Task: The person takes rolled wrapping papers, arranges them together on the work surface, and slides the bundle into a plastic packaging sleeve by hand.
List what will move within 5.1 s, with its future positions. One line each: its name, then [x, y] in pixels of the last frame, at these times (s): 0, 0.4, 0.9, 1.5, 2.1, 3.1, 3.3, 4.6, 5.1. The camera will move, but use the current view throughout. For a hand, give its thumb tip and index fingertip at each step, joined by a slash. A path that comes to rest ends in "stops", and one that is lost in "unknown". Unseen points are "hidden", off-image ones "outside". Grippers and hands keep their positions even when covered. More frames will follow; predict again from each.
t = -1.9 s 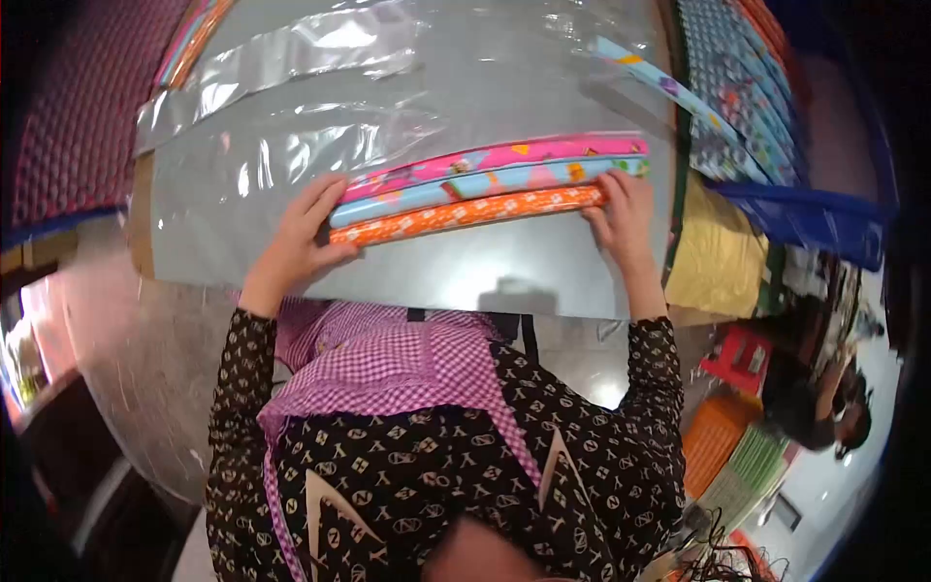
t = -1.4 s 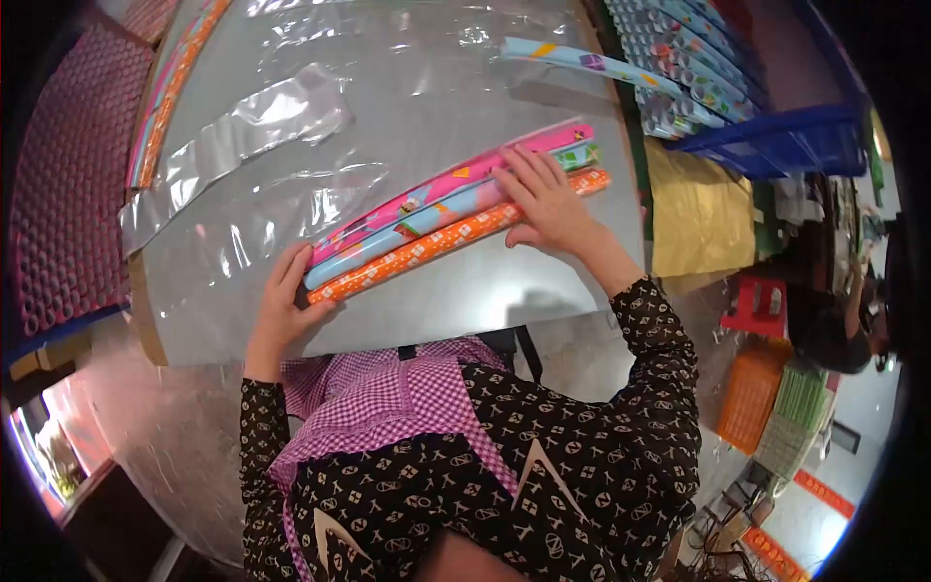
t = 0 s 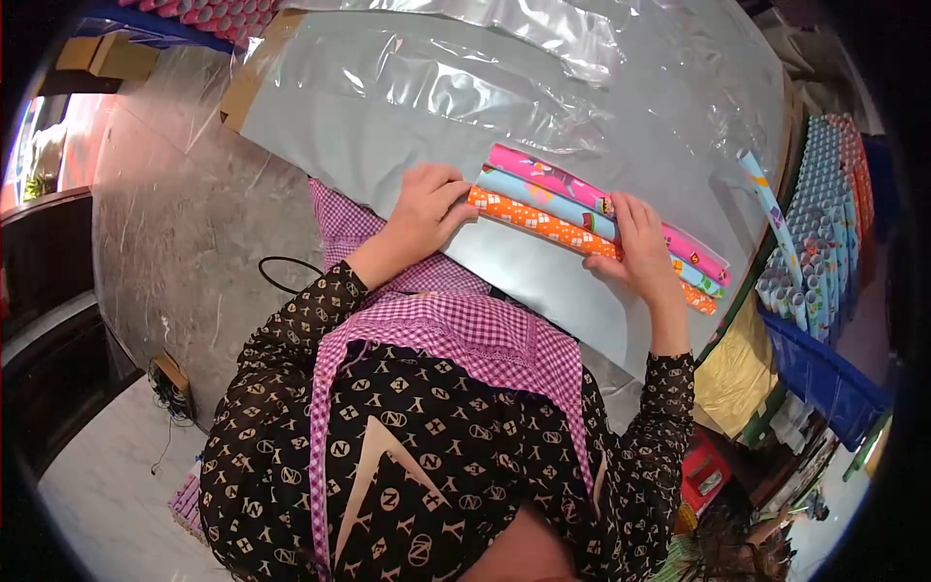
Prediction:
bundle of pink, blue and orange wrapping paper rolls: [596, 224] [599, 225] [600, 226] [602, 226] [610, 229] [628, 241] [635, 243] [613, 207] [615, 209]
clear plastic sleeve: [429, 80] [429, 80] [429, 80] [429, 80] [429, 80] [429, 80] [414, 78] [360, 96] [348, 98]
left hand: [471, 214]/[467, 189] [485, 214]/[474, 160] [493, 214]/[479, 153] [497, 213]/[486, 151] [521, 244]/[542, 163] [588, 167]/[580, 111] [594, 138]/[578, 113] [465, 138]/[457, 126] [464, 141]/[459, 123]
right hand: [592, 262]/[617, 193] [594, 264]/[618, 193] [595, 264]/[617, 194] [596, 264]/[617, 195] [599, 264]/[619, 197] [545, 235]/[562, 182] [546, 231]/[562, 181] [549, 191]/[557, 138] [546, 186]/[554, 135]

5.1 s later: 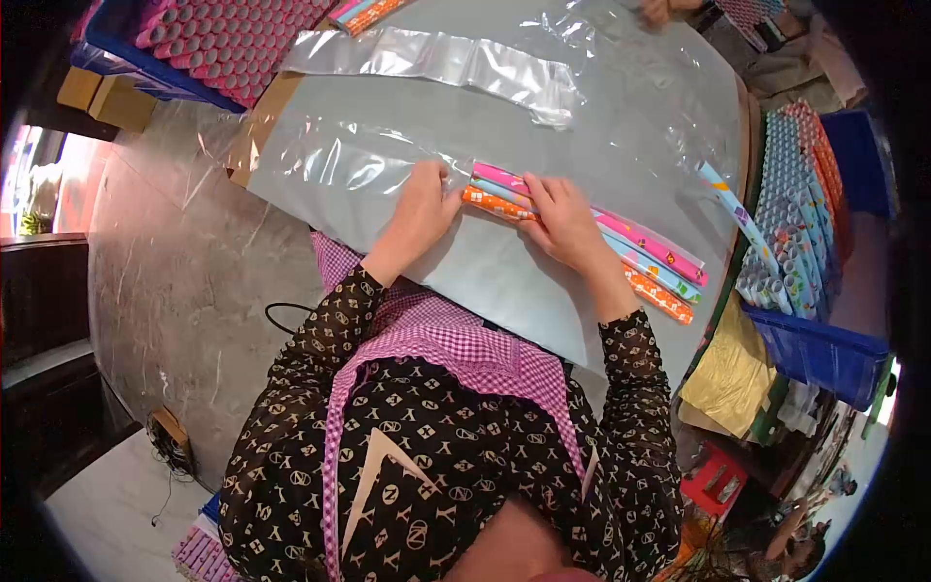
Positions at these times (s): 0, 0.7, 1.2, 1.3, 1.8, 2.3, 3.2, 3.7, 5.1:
bundle of pink, blue and orange wrapping paper rolls: [588, 233] [593, 235] [596, 240] [595, 239] [593, 236] [589, 240] [584, 239] [588, 238] [586, 257]
clear plastic sleeve: [342, 157] [343, 180] [346, 184] [346, 180] [345, 182] [361, 207] [361, 207] [389, 212] [452, 211]
left hand: [452, 189]/[446, 173] [460, 184]/[453, 185] [470, 184]/[467, 179] [464, 186]/[466, 177] [459, 198]/[459, 188] [484, 199]/[483, 189] [456, 220]/[468, 178] [492, 227]/[504, 190] [566, 292]/[605, 253]
right hand: [525, 222]/[527, 176] [526, 220]/[528, 175] [518, 225]/[521, 180] [516, 226]/[520, 181] [515, 223]/[518, 178] [509, 229]/[509, 182] [507, 231]/[509, 184] [512, 235]/[521, 180] [598, 289]/[610, 244]

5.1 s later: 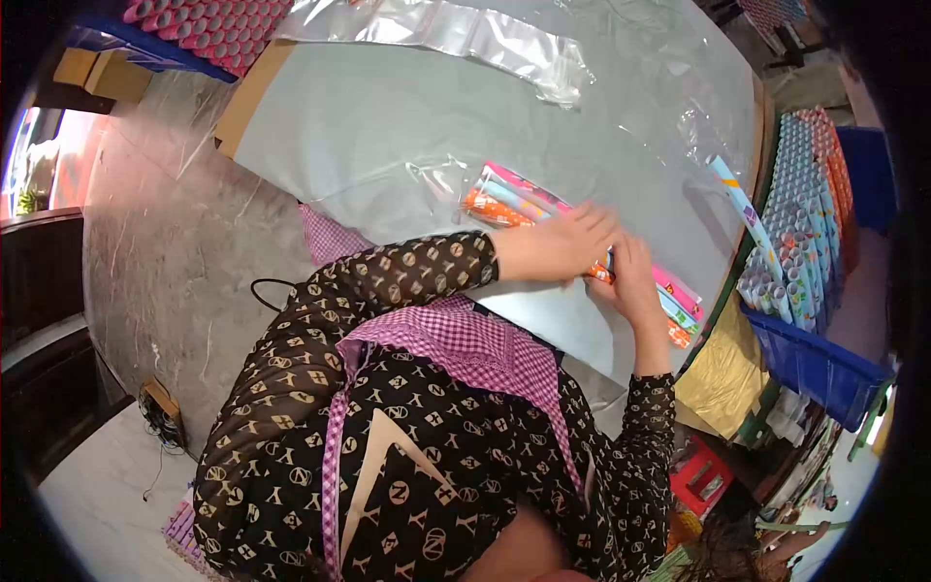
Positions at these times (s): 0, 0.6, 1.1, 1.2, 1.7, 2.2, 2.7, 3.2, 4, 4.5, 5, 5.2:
bundle of pink, blue and orange wrapping paper rolls: [585, 244] [585, 245] [589, 247] [587, 247] [593, 248] [591, 244] [597, 251] [598, 241] [576, 218] [557, 194] [548, 192] [547, 190]
clear plastic sleeve: [444, 189] [447, 185] [447, 165] [440, 161] [428, 149] [419, 151] [426, 156] [428, 153] [417, 134] [388, 120] [389, 128] [391, 128]
left hand: [561, 280]/[605, 243] [349, 229]/[372, 181] [293, 85]/[328, 59] [272, 97]/[291, 63] [250, 60]/[248, 49] [232, 139]/[228, 125] [396, 158]/[387, 106] [486, 227]/[522, 156] [503, 210]/[531, 155] stops
right hand: [595, 279]/[611, 233] [594, 280]/[614, 232] [594, 279]/[615, 231] [593, 279]/[614, 233] [595, 277]/[615, 232] [594, 277]/[613, 228] [596, 279]/[617, 235] [592, 263]/[610, 221] [567, 229]/[584, 188] [559, 244]/[589, 175] [635, 295]/[671, 244] [636, 291]/[671, 244]

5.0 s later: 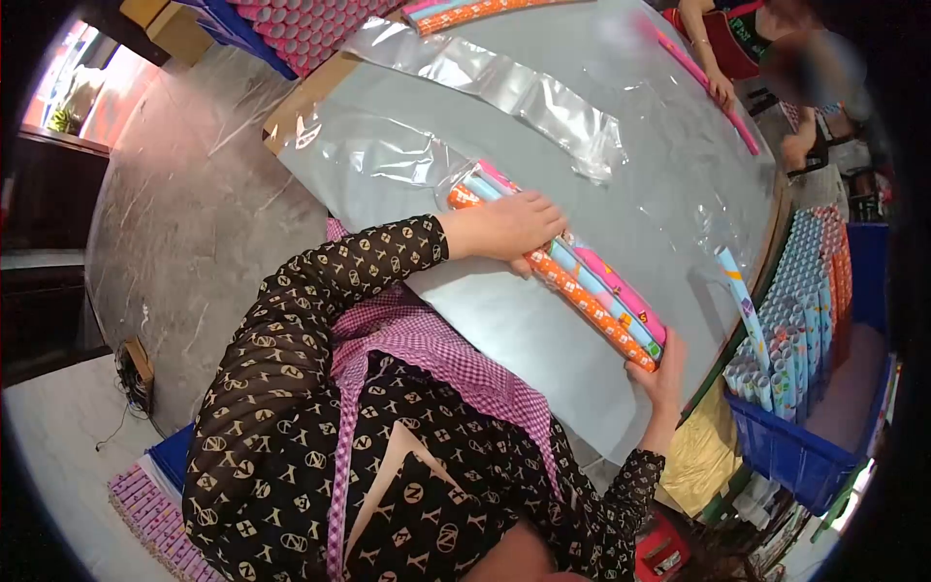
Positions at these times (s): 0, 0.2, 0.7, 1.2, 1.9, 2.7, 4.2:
bundle of pink, blue and orange wrapping paper rolls: [564, 259] [564, 257] [541, 235] [512, 213] [514, 221] [524, 231] [501, 201]
clear plastic sleeve: [433, 169] [435, 169] [441, 163] [453, 165] [481, 188] [509, 215] [490, 192]
left hand: [522, 270]/[560, 227] [520, 272]/[559, 227] [527, 275]/[563, 231] [550, 298]/[589, 255] [512, 275]/[555, 217] [504, 262]/[547, 204] [555, 307]/[593, 256]
right hand: [626, 368]/[668, 325] [627, 364]/[668, 326] [614, 348]/[651, 309] [593, 327]/[626, 290] [583, 323]/[619, 290] [613, 338]/[630, 311] [605, 316]/[611, 306]

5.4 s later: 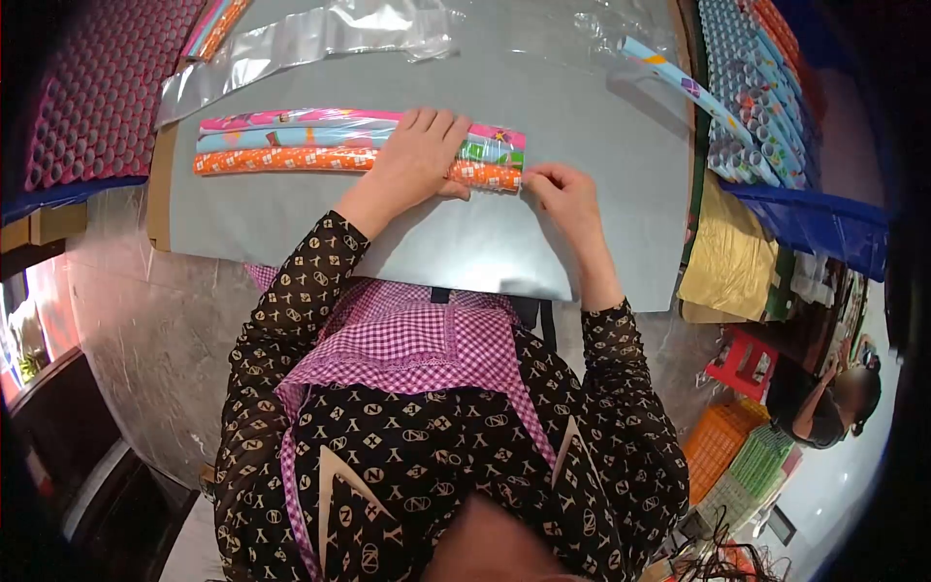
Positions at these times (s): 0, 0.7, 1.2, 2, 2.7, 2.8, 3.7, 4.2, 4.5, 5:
bundle of pink, blue and orange wrapping paper rolls: [361, 140] [361, 138] [355, 137] [330, 138] [345, 141] [346, 139] [326, 135] stops
clear plastic sleeve: [361, 140] [361, 138] [379, 139] [344, 136] [356, 141] [358, 139] [339, 134] stops
left hand: [462, 192]/[466, 119] [461, 197]/[466, 110] [456, 199]/[464, 105] [450, 203]/[458, 114] [452, 197]/[462, 115] [451, 196]/[461, 115] [447, 206]/[454, 118] stops
right hand: [526, 178]/[523, 175] [530, 171]/[527, 176] [602, 174]/[602, 179] [545, 179]/[533, 161] [531, 175]/[523, 169] [527, 176]/[521, 168] [519, 157]/[518, 167] [523, 178]/[519, 179] [518, 183]/[520, 189] [516, 178]/[525, 196]

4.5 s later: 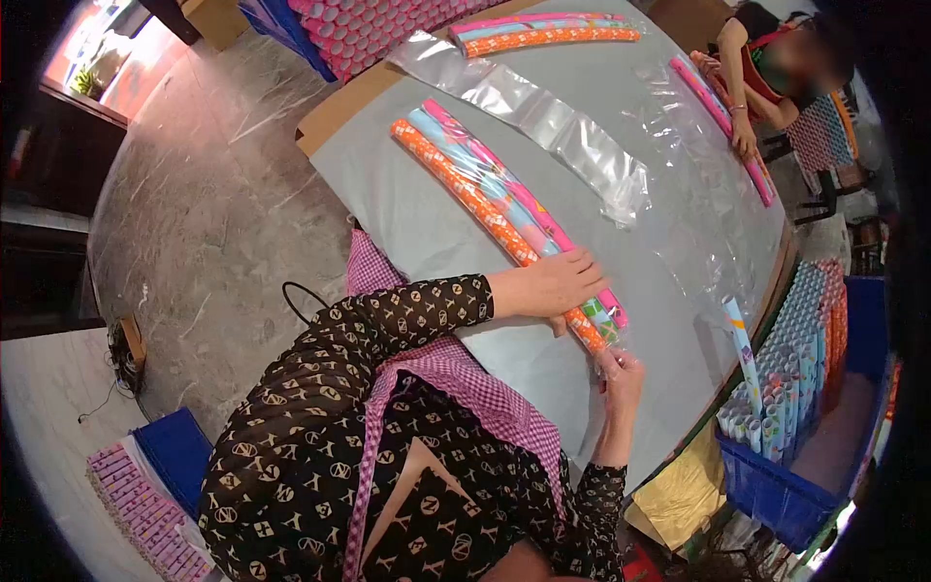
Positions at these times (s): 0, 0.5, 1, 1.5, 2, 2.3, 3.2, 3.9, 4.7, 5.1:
right hand: [602, 351]/[598, 355] [603, 347]/[599, 362] [622, 342]/[614, 340] [622, 328]/[615, 330] [622, 328]/[618, 335] [622, 328]/[617, 333] [609, 338]/[603, 347] [609, 340]/[607, 350] [603, 345]/[599, 357] [601, 346]/[599, 358]

